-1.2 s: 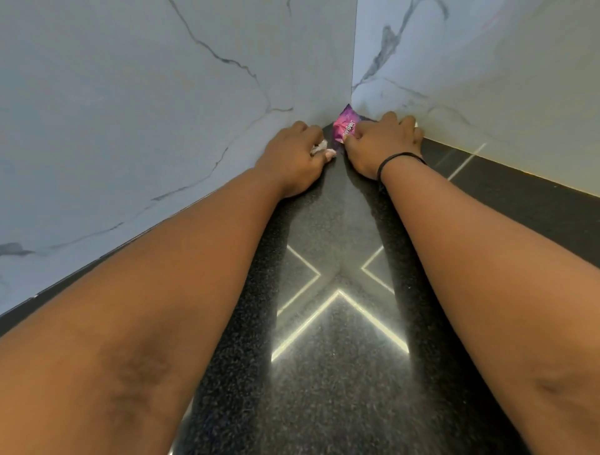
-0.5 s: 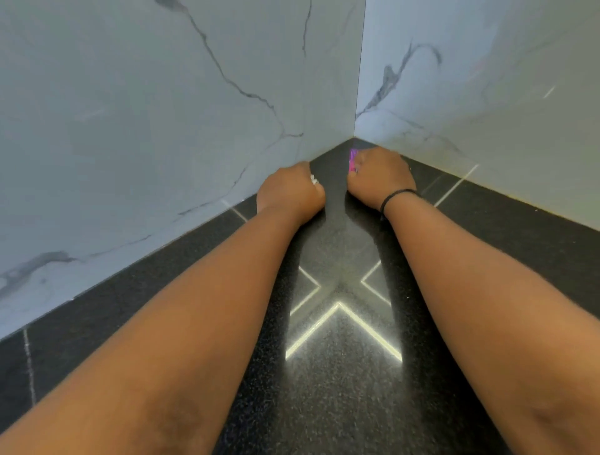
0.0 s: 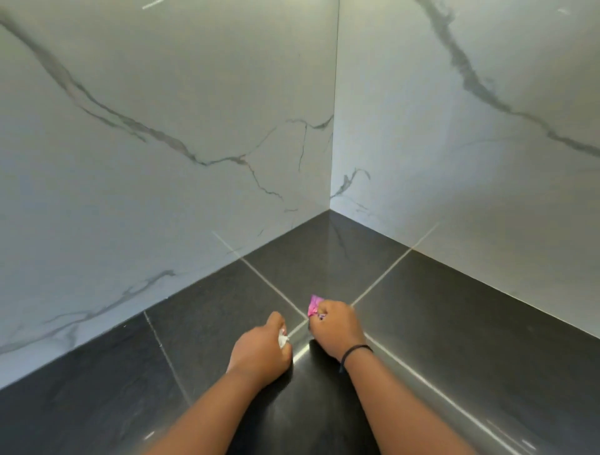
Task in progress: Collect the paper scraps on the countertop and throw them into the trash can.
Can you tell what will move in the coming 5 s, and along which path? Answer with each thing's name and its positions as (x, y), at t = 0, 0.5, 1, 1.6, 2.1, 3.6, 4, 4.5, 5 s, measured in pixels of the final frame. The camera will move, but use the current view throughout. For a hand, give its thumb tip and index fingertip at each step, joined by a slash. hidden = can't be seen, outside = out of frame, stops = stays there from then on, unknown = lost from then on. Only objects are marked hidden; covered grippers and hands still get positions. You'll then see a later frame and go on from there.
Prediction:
bunch of white paper scraps: (283, 340) outside hidden outside outside hidden hidden hidden hidden
pink-purple wrapper with scraps: (316, 307) outside outside outside outside hidden hidden hidden hidden
left hand: (286, 338)/(280, 332) outside unknown
right hand: (315, 311)/(330, 326) outside unknown

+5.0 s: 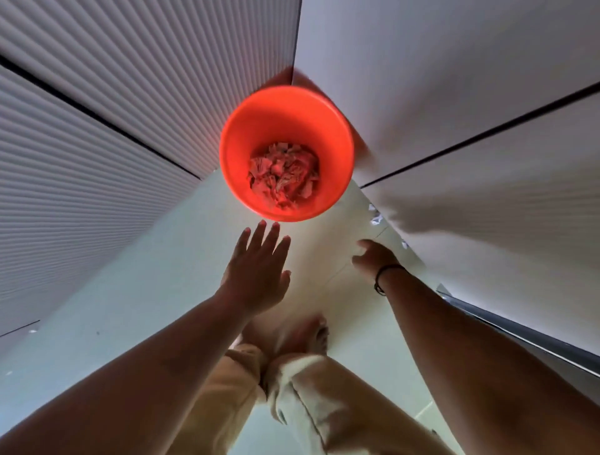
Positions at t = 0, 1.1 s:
small crumpled white-purple scrap: (376, 219) (342, 261)
left hand: (289, 271)/(287, 233) (266, 289)/(269, 280)
right hand: (356, 257)/(358, 241) (348, 254)/(346, 253)

